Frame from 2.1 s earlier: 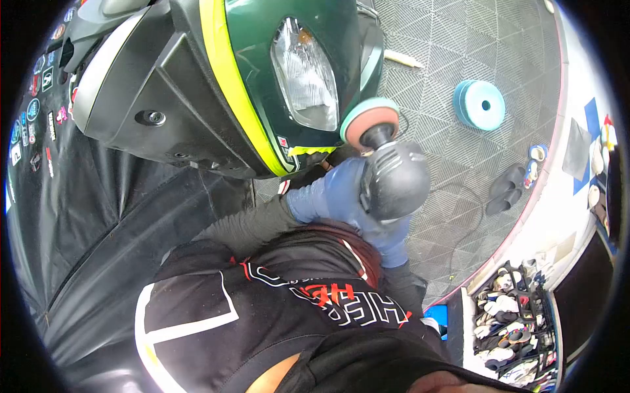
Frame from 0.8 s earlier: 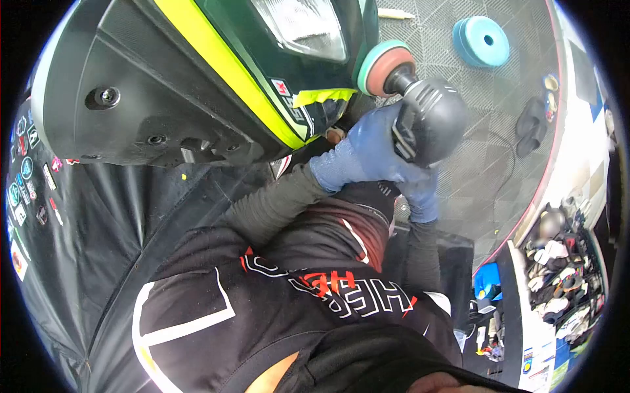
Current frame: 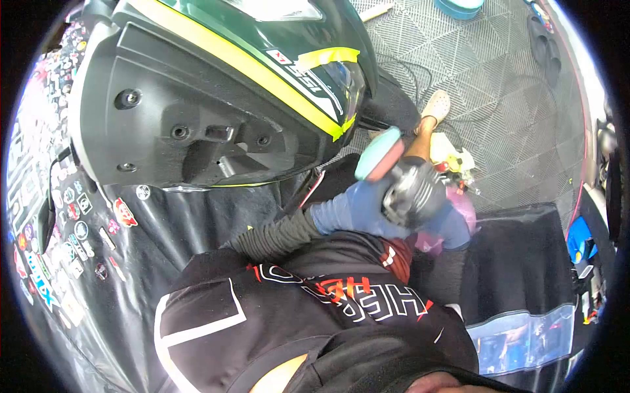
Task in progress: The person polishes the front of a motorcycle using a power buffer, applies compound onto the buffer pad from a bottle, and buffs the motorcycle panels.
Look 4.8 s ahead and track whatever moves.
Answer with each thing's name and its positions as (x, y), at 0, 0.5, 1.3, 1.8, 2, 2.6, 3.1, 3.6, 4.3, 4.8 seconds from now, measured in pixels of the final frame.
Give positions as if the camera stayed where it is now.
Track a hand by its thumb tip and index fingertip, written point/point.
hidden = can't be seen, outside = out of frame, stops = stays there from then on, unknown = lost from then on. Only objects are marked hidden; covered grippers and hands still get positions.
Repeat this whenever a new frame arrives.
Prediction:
black power buffer with foam pad: (406, 187) (375, 216) (372, 214) (367, 219) (337, 236) (351, 223) (437, 162) (414, 72) (413, 103) (387, 85)
short strip of yellow masking tape: (330, 55) (303, 62) (418, 50) hidden (119, 139) (135, 133) stops
left hand: (403, 230)/(407, 181) (375, 255)/(393, 229) (375, 252)/(387, 223) (366, 257)/(375, 239) (355, 267)/(365, 247) (359, 261)/(371, 240) (419, 229)/(434, 147) (394, 160)/(402, 65) (411, 191)/(406, 117) (405, 197)/(401, 105)
right hand: (408, 203)/(409, 190) (310, 81)/(316, 60) (456, 59)/(446, 61) unknown

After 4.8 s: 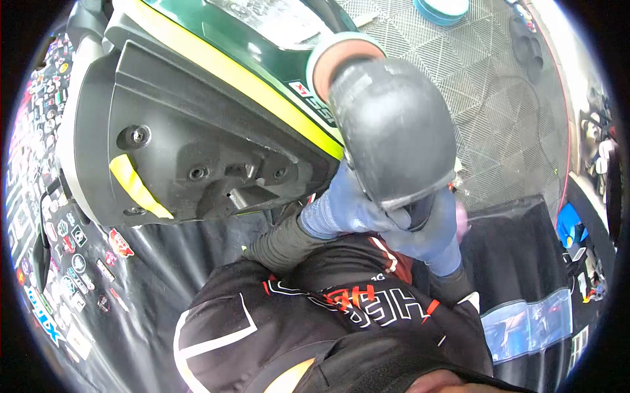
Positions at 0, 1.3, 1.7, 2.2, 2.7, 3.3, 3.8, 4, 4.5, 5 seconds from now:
black power buffer with foam pad: (386, 120) (404, 164) (394, 127) (397, 145) (406, 171) (401, 178) (407, 169) (406, 178) (409, 175) (411, 160)
left hand: (407, 229)/(400, 139) (375, 223)/(405, 161) unknown
right hand: (385, 225)/(405, 168) (368, 231)/(413, 176) (360, 221)/(415, 143) (361, 231)/(414, 153) (371, 228)/(407, 183) (370, 231)/(402, 180) (373, 219)/(402, 179) (368, 222)/(396, 186) (367, 221)/(390, 190) (370, 214)/(392, 183)

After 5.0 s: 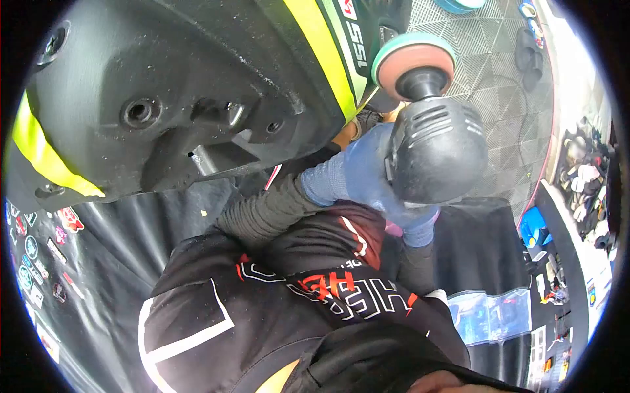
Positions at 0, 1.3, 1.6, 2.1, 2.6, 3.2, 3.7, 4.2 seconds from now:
black power buffer with foam pad: (433, 136) (411, 150) (437, 74) (405, 153) (428, 93) (390, 137) (381, 158) (387, 153)
left hand: (421, 214)/(442, 167) (409, 214)/(426, 148) (430, 198)/(454, 121) (402, 216)/(418, 152) (410, 203)/(431, 147) (396, 203)/(407, 136) (378, 214)/(397, 157) (382, 189)/(395, 147)
right hand: (368, 189)/(397, 156) (378, 183)/(404, 160) (389, 189)/(426, 137) (364, 196)/(395, 161) (382, 193)/(415, 156) (360, 200)/(394, 154) (346, 209)/(370, 171) (354, 195)/(375, 162)

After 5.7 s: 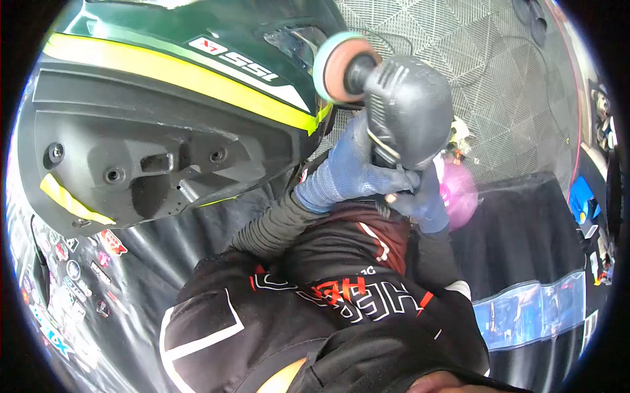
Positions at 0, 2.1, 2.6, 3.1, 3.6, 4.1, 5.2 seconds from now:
black power buffer with foam pad: (399, 103) (376, 133) (382, 106) (395, 72) (390, 95) (377, 96) (401, 93)
left hand: (412, 178)/(404, 110) (400, 167)/(431, 182) (483, 169)/(473, 127) (502, 109)/(470, 64) (483, 120)/(450, 75) (478, 123)/(453, 85) (448, 144)/(430, 82)
right hand: (383, 194)/(405, 140) (484, 203)/(423, 126) (515, 144)/(436, 109) (513, 115)/(434, 94) (497, 172)/(424, 138) (493, 185)/(417, 156) (448, 173)/(416, 129)

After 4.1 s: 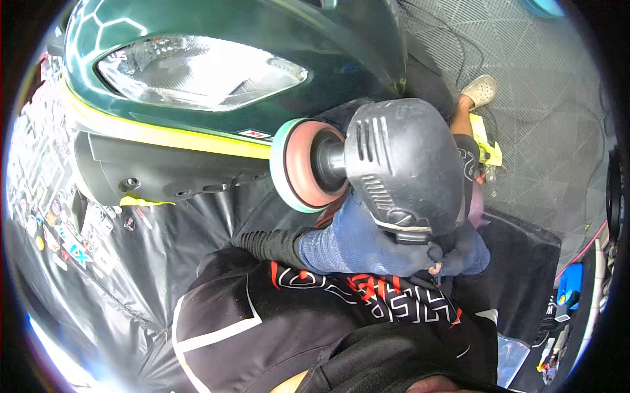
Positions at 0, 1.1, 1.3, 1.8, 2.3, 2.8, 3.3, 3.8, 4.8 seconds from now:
black power buffer with foam pad: (389, 167) (423, 151) (427, 147) (435, 143) (443, 121) (440, 124) (424, 143) (432, 144) (440, 129)
left hand: (426, 251)/(442, 203) (427, 221)/(446, 164) (428, 219)/(448, 164) (435, 204)/(451, 144) (456, 198)/(469, 132) (435, 206)/(449, 127) (421, 206)/(436, 154) (429, 202)/(440, 153) (438, 193)/(448, 145)
right hand: (430, 274)/(407, 209) (424, 231)/(428, 174) (422, 232)/(430, 173) (423, 216)/(426, 173) (418, 180)/(444, 147) (407, 167)/(435, 155) (402, 168)/(441, 141) (411, 165)/(446, 143) (416, 168)/(466, 140)

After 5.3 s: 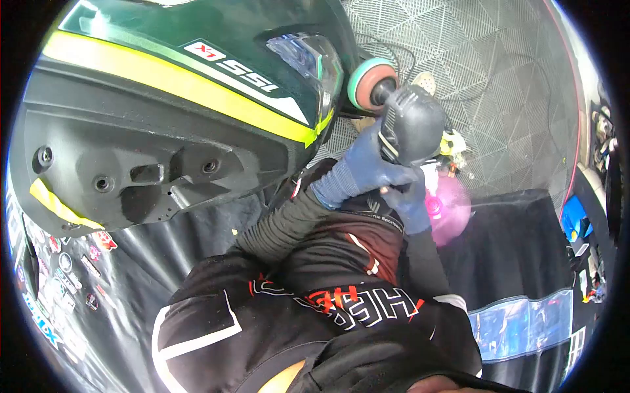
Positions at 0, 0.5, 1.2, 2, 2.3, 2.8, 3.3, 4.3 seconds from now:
black power buffer with foam pad: (406, 118) (405, 97) (404, 98) (402, 115) (401, 107) (393, 97) (386, 114) (379, 125)
left hand: (414, 175)/(412, 127) (421, 165)/(410, 92) (430, 159)/(407, 106) (433, 159)/(411, 110) (442, 157)/(412, 102) (450, 160)/(408, 95) (430, 166)/(396, 112) (421, 175)/(391, 122)
right hand: (382, 181)/(390, 161) (383, 147)/(398, 117) (382, 175)/(394, 142) (414, 193)/(398, 151) (416, 202)/(396, 166) (431, 212)/(404, 152) (418, 213)/(387, 171) (406, 218)/(376, 190)

